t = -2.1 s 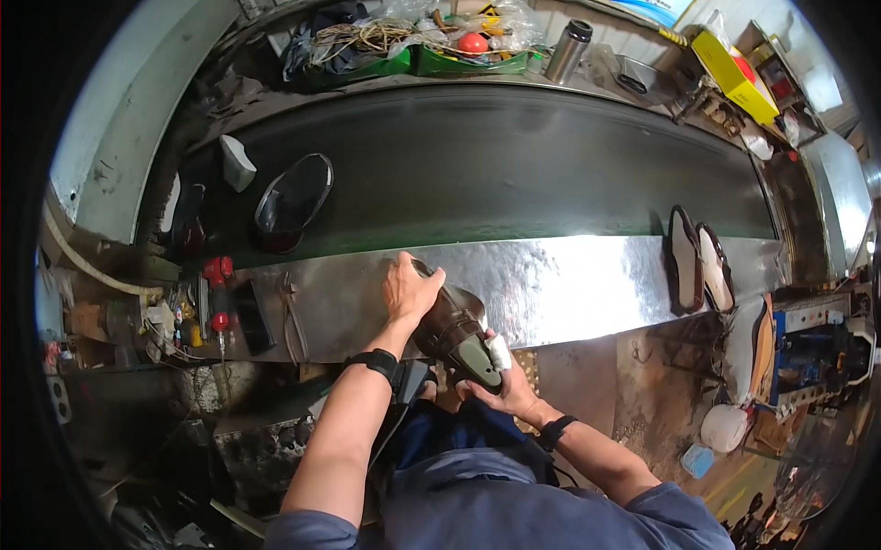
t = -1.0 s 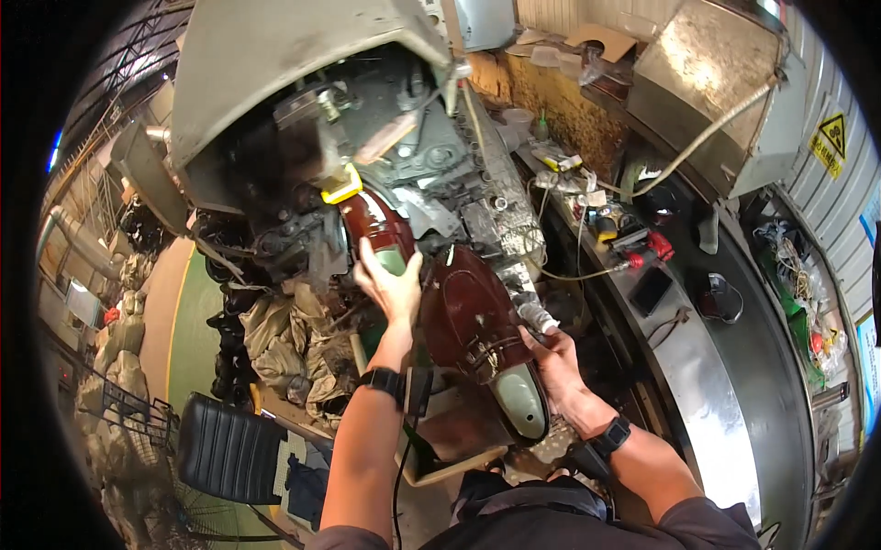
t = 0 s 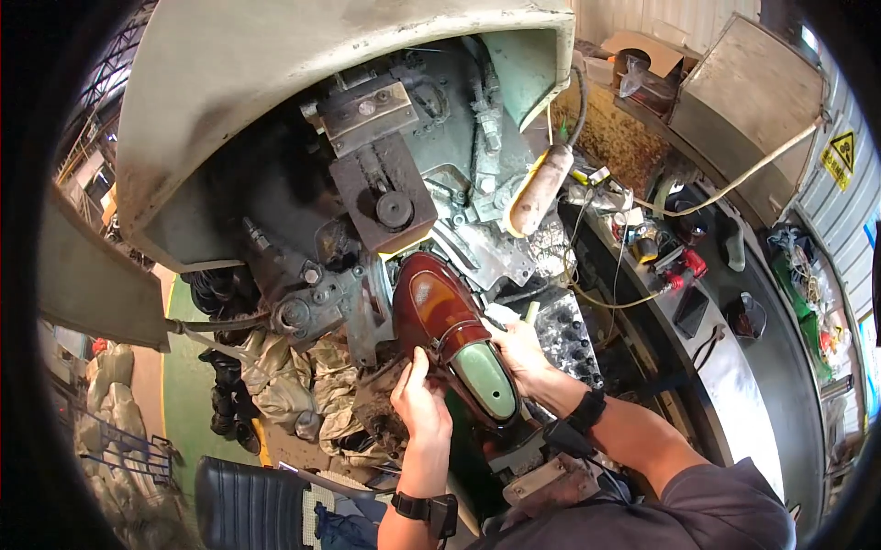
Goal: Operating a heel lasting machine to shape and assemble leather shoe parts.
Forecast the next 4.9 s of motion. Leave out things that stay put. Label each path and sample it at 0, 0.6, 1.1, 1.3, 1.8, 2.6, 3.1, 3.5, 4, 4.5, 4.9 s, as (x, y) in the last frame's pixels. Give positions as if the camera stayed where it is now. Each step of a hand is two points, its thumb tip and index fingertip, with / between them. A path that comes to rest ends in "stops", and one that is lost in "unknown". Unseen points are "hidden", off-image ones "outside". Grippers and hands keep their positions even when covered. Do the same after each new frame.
brown leather loafer on green last: hidden hidden hidden hidden hidden hidden hidden hidden (398, 508) (633, 483) (728, 428)
left hand: (416, 350)/(427, 351) (422, 353)/(435, 345) (423, 352)/(438, 346) (422, 353)/(437, 344) (420, 347)/(435, 335) (420, 347)/(448, 327) (422, 343)/(452, 327) (478, 421)/(472, 415) (315, 467)/(316, 450) (521, 353)/(531, 345) (675, 351)/(682, 358)
right hand: (481, 321)/(477, 315) (484, 320)/(480, 314) (486, 318)/(477, 316) (487, 317)/(478, 314) (486, 313)/(474, 317) (505, 321)/(475, 330) (500, 313)/(475, 331) (544, 312)/(531, 328) (543, 455)/(523, 419) (618, 545)/(671, 459) (734, 476)/(754, 411)

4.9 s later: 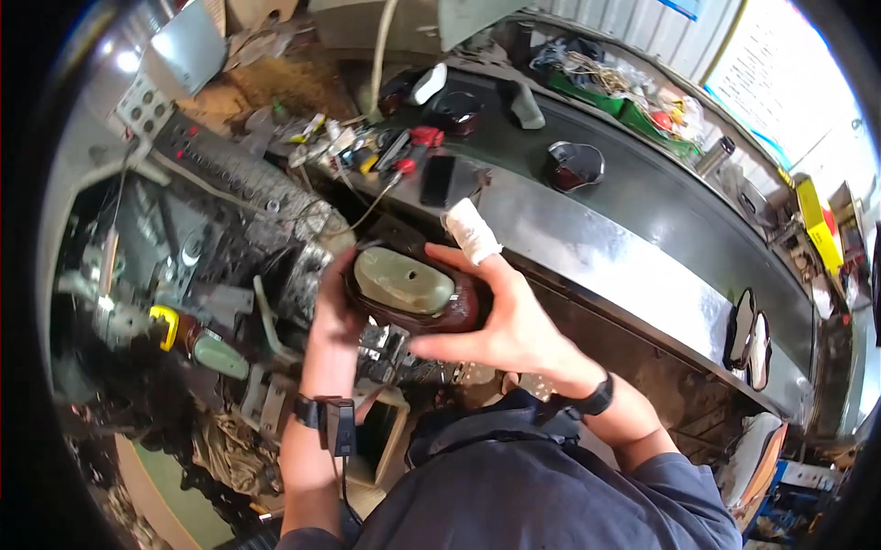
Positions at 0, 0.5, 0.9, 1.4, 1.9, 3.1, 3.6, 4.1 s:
brown leather loafer on green last: (416, 290) (542, 238) (655, 283) (728, 313) stops
brown leather shoe upper: (574, 166) (574, 166) (574, 166) (614, 287) (612, 302) (567, 281) (557, 307) (502, 261)
pale green shoe last: (526, 106) (526, 106) (526, 106) (526, 106) (553, 130) (589, 286) (592, 309) (552, 278)
left hand: (344, 245)/(368, 243) (486, 215)/(506, 221) (576, 226)/(569, 213) (640, 198)/(634, 199) (539, 154)/(545, 129) (589, 213)/(579, 214) (591, 244)/(574, 236) (524, 179)/(508, 182)
right hand: (430, 350)/(442, 252) (595, 264)/(585, 203) (696, 290)/(679, 287) (651, 293)/(642, 292) (644, 312)/(641, 311) (566, 304)/(611, 281) (575, 328)/(603, 302) (563, 217)/(551, 231)

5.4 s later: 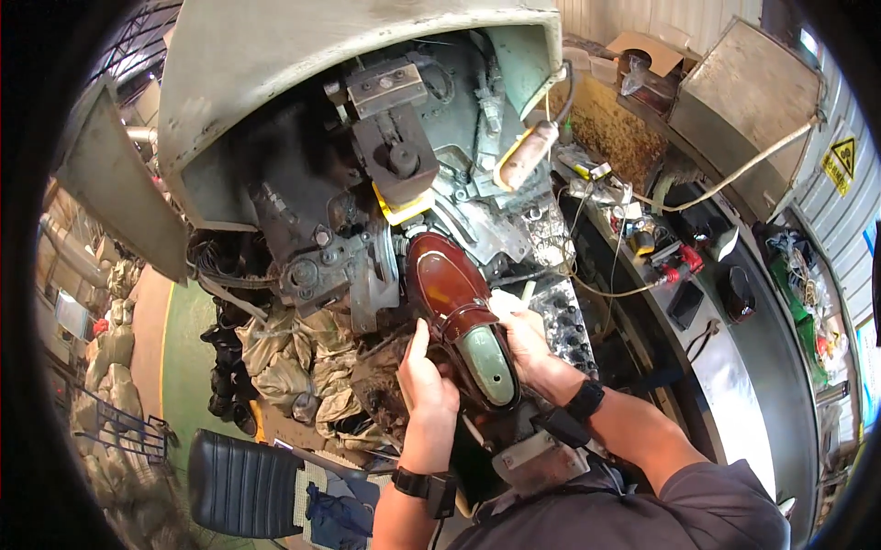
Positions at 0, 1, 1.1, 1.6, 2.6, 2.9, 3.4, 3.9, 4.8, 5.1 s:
left hand: (420, 324)/(433, 320) (418, 323)/(432, 322) (416, 322)/(431, 320) (415, 317)/(432, 314) (414, 309)/(435, 311) (406, 338)/(415, 336) (385, 416)/(365, 404) (395, 428)/(384, 418) (426, 319)/(440, 323) (423, 327)/(436, 327)
right hand: (489, 302)/(485, 300) (482, 297)/(473, 296) (483, 296)/(474, 294) (483, 297)/(472, 298) (493, 303)/(477, 309) (501, 309)/(492, 310) (599, 305)/(592, 310) (589, 317)/(585, 322) (490, 300)/(486, 290) (491, 307)/(488, 299)

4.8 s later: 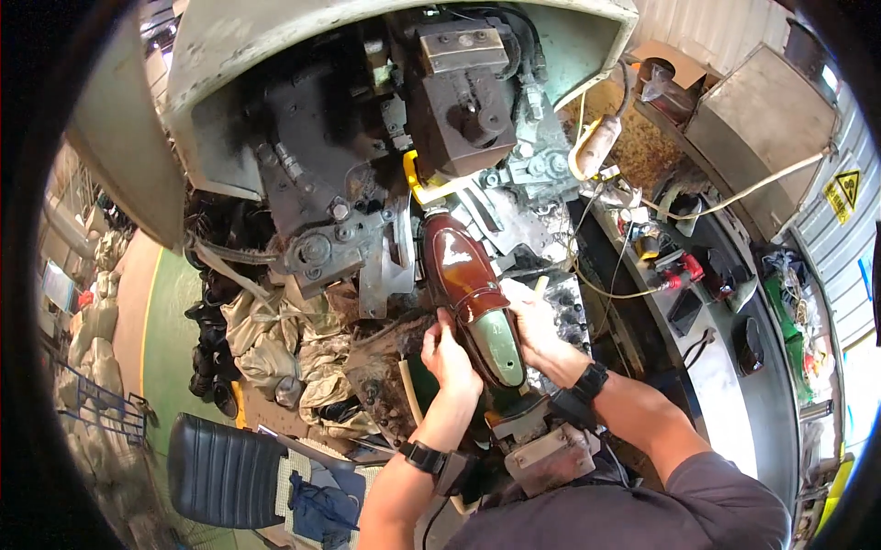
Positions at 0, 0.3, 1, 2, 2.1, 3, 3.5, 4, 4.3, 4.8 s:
brown leather shoe upper: (463, 271) (462, 276) (457, 278) (453, 285) (454, 285) (446, 281) (446, 281) (454, 276) (458, 272) (473, 282)
pale green shoe last: (497, 345) (497, 356) (486, 358) (486, 362) (486, 362) (472, 359) (472, 359) (484, 349) (489, 348) (500, 341)
left hand: (437, 309)/(450, 314) (434, 317)/(446, 318) (433, 318)/(448, 310) (439, 323)/(448, 323) (439, 323)/(448, 323) (472, 417)/(461, 412) (464, 432)/(440, 412) (433, 333)/(448, 329) (429, 309)/(461, 298) (456, 424)/(447, 414)
right hand: (503, 293)/(499, 282) (505, 300)/(502, 292) (502, 297)/(498, 291) (503, 301)/(497, 298) (504, 302)/(498, 299) (594, 348)/(599, 338) (590, 371)/(596, 372) (508, 286)/(485, 297) (500, 290)/(478, 295) (523, 307)/(518, 284)

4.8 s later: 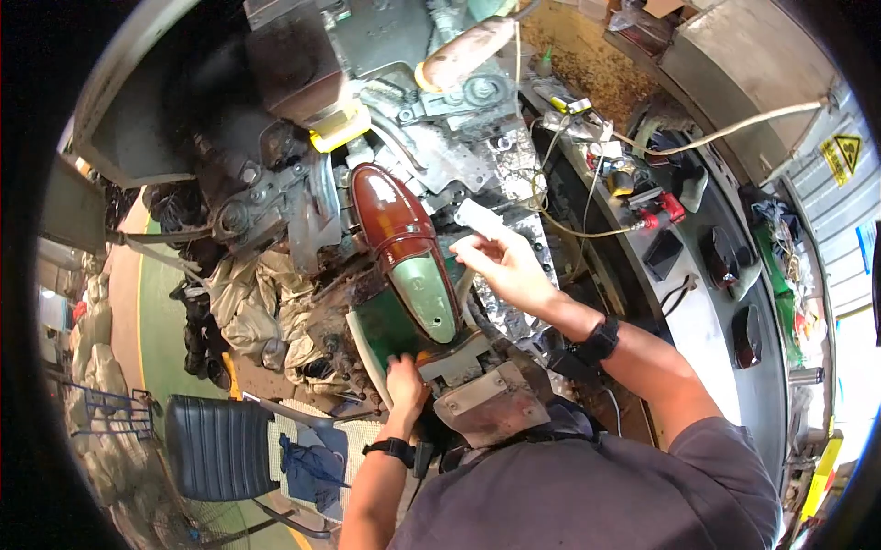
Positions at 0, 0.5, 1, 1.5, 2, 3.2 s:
brown leather loafer on green last: hidden (377, 434) (583, 446) (723, 402) (747, 477) (761, 456)
brown leather shoe upper: (746, 335) (746, 335) (746, 335) (746, 335) (746, 335) (738, 411)
left hand: (422, 375)/(412, 365) (344, 418)/(324, 401) (351, 295)/(373, 276) (671, 328)/(663, 326) (746, 382)/(747, 378) (746, 344)/(748, 330)
right hand: (459, 250)/(457, 225) (495, 339)/(482, 302) (555, 484)/(586, 385) (711, 411)/(714, 393) (725, 475)/(732, 485) (730, 452)/(725, 445)

